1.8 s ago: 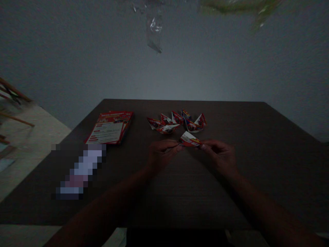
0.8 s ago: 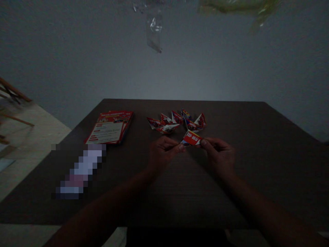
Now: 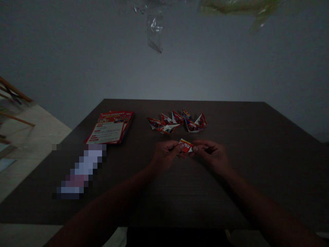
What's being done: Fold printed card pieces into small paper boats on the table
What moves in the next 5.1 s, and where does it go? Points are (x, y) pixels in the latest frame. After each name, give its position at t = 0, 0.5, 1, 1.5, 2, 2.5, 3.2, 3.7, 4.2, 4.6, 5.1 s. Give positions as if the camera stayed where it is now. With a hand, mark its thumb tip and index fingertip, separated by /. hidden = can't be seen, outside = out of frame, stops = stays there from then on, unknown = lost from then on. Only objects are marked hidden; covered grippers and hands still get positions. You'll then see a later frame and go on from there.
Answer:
red and white folded printed paper: (186, 147) (189, 155) (190, 157) (188, 157) (194, 155) (196, 162) (194, 159) (190, 149) (192, 151) (192, 149) (189, 152)
left hand: (186, 146)/(187, 149) (188, 150)/(188, 157) (189, 152)/(189, 158) (188, 150)/(188, 155) (191, 165)/(197, 155) (197, 166)/(198, 166) (193, 167)/(181, 164) (188, 154)/(188, 146) (187, 152)/(190, 145) (183, 154)/(189, 152) (187, 154)/(186, 145)
right hand: (193, 149)/(191, 145) (191, 150)/(190, 153) (193, 150)/(191, 155) (191, 150)/(191, 155) (192, 146)/(194, 153) (186, 159)/(188, 159) (187, 154)/(191, 159) (196, 142)/(195, 147) (198, 143)/(193, 152) (195, 143)/(194, 148) (192, 147)/(191, 147)

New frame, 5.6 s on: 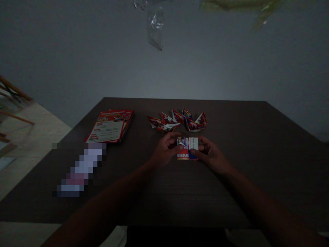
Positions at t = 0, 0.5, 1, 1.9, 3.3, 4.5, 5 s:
red and white folded printed paper: (188, 148) (186, 150) (187, 155) (187, 156) (184, 154) (187, 158) (187, 158)
left hand: (184, 148)/(180, 137) (184, 148)/(182, 138) (188, 164)/(190, 156) (185, 163)/(187, 157) (177, 154)/(176, 154) (178, 156)/(177, 155) (179, 156)/(178, 155)
right hand: (191, 152)/(190, 144) (190, 153)/(190, 142) (189, 153)/(188, 149) (197, 162)/(185, 155) (191, 156)/(187, 156) (189, 151)/(191, 154) (190, 151)/(193, 155)

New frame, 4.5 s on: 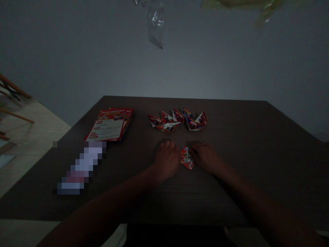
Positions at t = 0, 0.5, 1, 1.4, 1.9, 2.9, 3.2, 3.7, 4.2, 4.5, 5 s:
right hand: (190, 150)/(191, 153) (190, 150)/(193, 154) (191, 151)/(194, 153) (191, 151)/(195, 153) (190, 154)/(194, 155) (189, 154)/(197, 157) (191, 153)/(198, 158) (192, 154)/(199, 158) (197, 154)/(201, 157) (199, 155)/(202, 156) (200, 156)/(198, 156)

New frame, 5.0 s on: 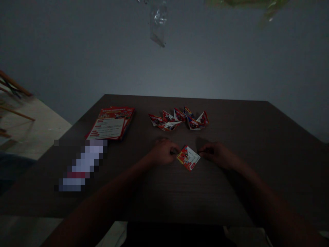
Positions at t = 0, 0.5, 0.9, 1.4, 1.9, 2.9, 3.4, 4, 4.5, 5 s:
red and white folded printed paper: (189, 157) (189, 159) (188, 158) (188, 153) (184, 152) (190, 142) (192, 146) (193, 140) stops
left hand: (176, 157)/(181, 153) (176, 156)/(180, 153) (177, 156)/(179, 154) (184, 152)/(184, 153) (183, 147)/(182, 153) (183, 144)/(186, 139) (187, 153)/(191, 146) (186, 147)/(187, 151) (187, 145)/(186, 146) (187, 144)/(182, 149)
right hand: (201, 155)/(199, 155) (202, 160)/(199, 158) (201, 161)/(199, 159) (199, 150)/(197, 154) (189, 166)/(184, 150) (199, 147)/(197, 141) (200, 151)/(197, 145) (202, 146)/(199, 145) (199, 143)/(200, 146) (199, 142)/(202, 147)

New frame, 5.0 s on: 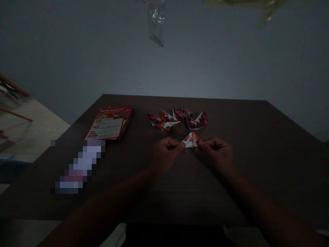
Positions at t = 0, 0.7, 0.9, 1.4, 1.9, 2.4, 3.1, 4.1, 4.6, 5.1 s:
red and white folded printed paper: (192, 140) (190, 141) (187, 142) (189, 142) (188, 142) (186, 139) (188, 140) (190, 137) (190, 137) (184, 144)
left hand: (186, 144)/(181, 149) (188, 147)/(179, 146) (190, 147)/(177, 143) (191, 149)/(177, 144) (185, 147)/(177, 142) (181, 143)/(173, 138) (181, 143)/(174, 140) (180, 143)/(172, 138) (179, 144)/(174, 139) (186, 155)/(188, 134)
right hand: (198, 143)/(201, 147) (196, 143)/(203, 147) (194, 145)/(201, 148) (193, 147)/(207, 146) (197, 145)/(199, 141) (198, 146)/(200, 143) (200, 145)/(202, 144) (204, 141)/(213, 143) (204, 142)/(214, 143) (197, 146)/(198, 144)

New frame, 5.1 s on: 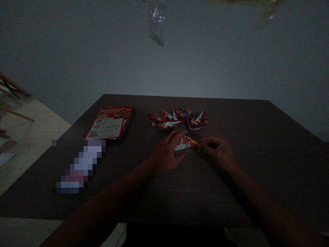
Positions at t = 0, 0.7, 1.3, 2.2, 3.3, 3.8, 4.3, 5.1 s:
red and white folded printed paper: (185, 143) (188, 149) (188, 150) (186, 153) stops
left hand: (186, 155)/(188, 133) (193, 159)/(191, 148) (191, 157)/(190, 153) (185, 146)/(189, 148) (183, 158)/(181, 158) (186, 159)/(182, 159) (191, 162)/(186, 163) (190, 153)/(187, 160)
right hand: (197, 146)/(198, 143) (194, 150)/(194, 143) (192, 154)/(191, 143) (191, 163)/(190, 163) (188, 165)/(180, 159) (191, 163)/(186, 151) (193, 152)/(189, 145) (193, 150)/(189, 147)

